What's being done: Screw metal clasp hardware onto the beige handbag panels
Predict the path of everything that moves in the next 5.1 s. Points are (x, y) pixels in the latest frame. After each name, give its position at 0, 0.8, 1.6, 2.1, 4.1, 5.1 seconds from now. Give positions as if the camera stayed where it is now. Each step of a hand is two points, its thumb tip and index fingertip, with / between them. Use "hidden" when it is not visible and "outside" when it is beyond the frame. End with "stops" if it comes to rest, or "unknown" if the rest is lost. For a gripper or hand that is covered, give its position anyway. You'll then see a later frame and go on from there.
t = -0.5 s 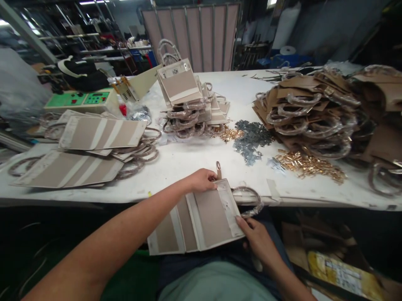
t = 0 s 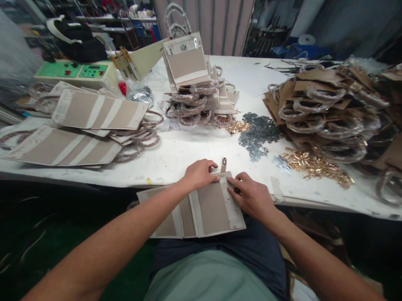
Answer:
beige and brown handbag panel with handles: (190, 211) (184, 206) (183, 207) (185, 208) (180, 217) (182, 205)
dark-handled hand tool: (237, 191) (233, 187) (259, 156) (267, 155) (249, 184) (278, 153)
square metal backing plate: hidden hidden hidden (256, 161) (226, 198) (226, 198)
left hand: (218, 179)/(217, 171) (217, 190)/(220, 176) (216, 189)/(220, 176) (218, 191)/(221, 177) (217, 197)/(218, 182) (215, 188)/(219, 175)
right hand: (231, 187)/(227, 179) (227, 186)/(224, 175) (253, 157)/(256, 154) (255, 160)/(255, 160) (239, 187)/(238, 185) (273, 159)/(272, 156)

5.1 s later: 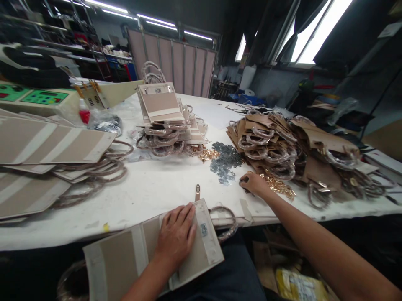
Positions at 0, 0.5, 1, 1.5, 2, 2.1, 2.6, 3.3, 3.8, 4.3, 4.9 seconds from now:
beige and brown handbag panel with handles: (154, 255) (156, 258) (156, 259) (157, 261) (159, 259) (160, 258) (161, 255) (164, 261) (165, 266) stops
dark-handled hand tool: (245, 179) (248, 182) (210, 203) (209, 202) (212, 203) (221, 192) (213, 197) (201, 200) (201, 197) (191, 200) (193, 204)
small rectangular metal backing plate: hidden (235, 188) (196, 212) (197, 211) (197, 210) (199, 211) (197, 207) (195, 210) (194, 209) (193, 211) (192, 212)
left hand: (192, 224)/(196, 208) (194, 227)/(197, 209) (195, 229)/(195, 209) (196, 227)/(197, 209) (199, 214)/(199, 212) (198, 214)/(199, 213) (198, 213)/(199, 211) (195, 209)/(189, 214) (195, 210)/(189, 213) (196, 208)/(191, 210) (196, 209)/(189, 214)
right hand: (242, 184)/(241, 181) (238, 186)/(239, 188) (201, 211)/(203, 210) (201, 209)/(203, 210) (204, 208)/(204, 209) (204, 194)/(207, 198) (219, 174)/(223, 186) (192, 188)/(201, 199) (191, 185)/(203, 197) (178, 195)/(191, 206) (185, 191)/(197, 203)

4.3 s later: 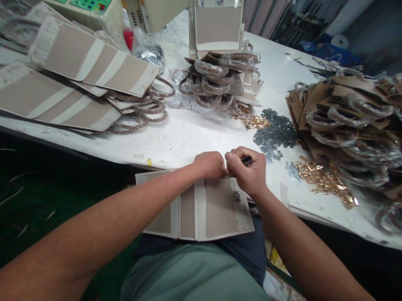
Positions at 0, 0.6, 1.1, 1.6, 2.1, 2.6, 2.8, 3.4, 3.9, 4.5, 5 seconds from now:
beige and brown handbag panel with handles: (193, 207) (193, 208) (194, 203) (195, 205) (196, 201) (196, 198) (197, 198) (197, 197) (197, 199) (195, 198) (194, 198)
dark-handled hand tool: (242, 163) (244, 169) (253, 166) (254, 172) (257, 170) (274, 195) (275, 194) (272, 195) (277, 192) (254, 192) (241, 197)
left hand: (229, 171)/(222, 170) (230, 172)/(220, 174) (229, 172)/(221, 174) (229, 172)/(224, 168) (233, 236)/(242, 205) (226, 232)/(241, 203) (226, 231)/(242, 202) (227, 232)/(241, 201) (228, 232)/(241, 200) (228, 231)/(240, 201) (226, 229)/(242, 199)
right hand: (229, 153)/(237, 169) (238, 151)/(246, 169) (252, 150)/(257, 168) (246, 156)/(250, 172) (247, 153)/(252, 168) (273, 176)/(276, 191) (270, 178)/(274, 192) (267, 180)/(269, 195) (281, 174)/(282, 189) (243, 178)/(247, 193) (224, 191)/(234, 206)

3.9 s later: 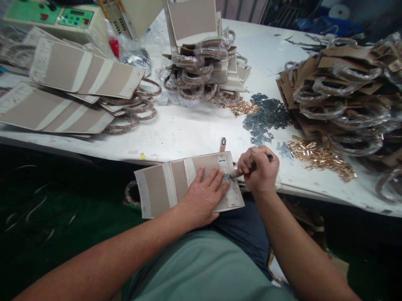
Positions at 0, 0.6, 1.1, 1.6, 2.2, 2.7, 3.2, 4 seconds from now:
beige and brown handbag panel with handles: (188, 186) (186, 185) (185, 185) (186, 188) (181, 194) (154, 238) (195, 221) (209, 186)
dark-handled hand tool: (251, 166) (231, 169) (218, 174) (230, 171) (283, 217) (284, 199) (363, 148) hidden
left hand: (219, 213)/(229, 182) (218, 212)/(228, 183) (217, 210)/(229, 181) (218, 213)/(226, 186) (219, 211)/(229, 198) unknown
right hand: (252, 148)/(258, 164) (219, 157)/(226, 172) (202, 171)/(213, 184) (221, 157)/(231, 174) (267, 206)/(269, 226) (261, 189)/(260, 154) (356, 136)/(279, 168) (257, 139)/(254, 155)

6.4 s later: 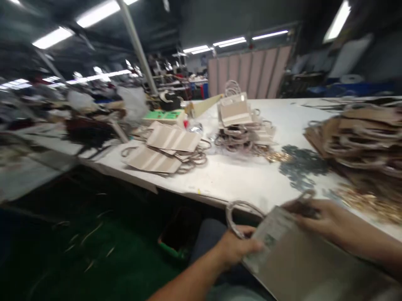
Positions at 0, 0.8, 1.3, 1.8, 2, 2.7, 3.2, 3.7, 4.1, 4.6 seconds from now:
beige and brown handbag panel with handles: (320, 272) (305, 235) (307, 230) (303, 224) (300, 220) (296, 223) (305, 231) (314, 237) (316, 239) (312, 234)
dark-handled hand tool: hidden (280, 187) (289, 189) (270, 191) (266, 191) (259, 191) (282, 199) (275, 201) (275, 200) (274, 205)
left hand: (271, 252)/(270, 244) (262, 216)/(261, 220) (264, 212)/(264, 215) (263, 210)/(264, 216) (262, 210)/(264, 215) (261, 211)/(262, 217) (263, 214)/(263, 217) (257, 215)/(254, 214) (260, 209)/(263, 194) (260, 207)/(262, 192)

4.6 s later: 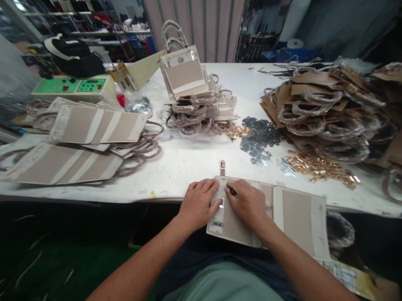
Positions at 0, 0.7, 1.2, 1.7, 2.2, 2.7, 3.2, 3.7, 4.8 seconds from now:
beige and brown handbag panel with handles: (267, 216) (263, 212) (262, 216) (261, 215) (259, 224) (259, 225) (260, 224) (263, 223) (269, 219)
dark-handled hand tool: (233, 191) (228, 192) (271, 164) (270, 159) (234, 177) (231, 176) (231, 178) (230, 180) (250, 172)
small rectangular metal backing plate: hidden hidden hidden (262, 159) (223, 181) (221, 182) (222, 183) (221, 184) (224, 181)
left hand: (220, 199)/(221, 182) (220, 197)/(221, 181) (217, 197)/(219, 181) (218, 197)/(220, 181) (220, 201)/(219, 182) (220, 202)/(218, 181) (220, 202)/(221, 183) (219, 196)/(217, 177) (222, 179)/(216, 184)
right hand: (229, 188)/(227, 186) (226, 188)/(225, 189) (263, 166)/(260, 165) (267, 163)/(264, 163) (228, 186)/(232, 189) (226, 186)/(229, 188) (228, 186)/(228, 187) (224, 185)/(225, 184) (254, 148)/(257, 162)

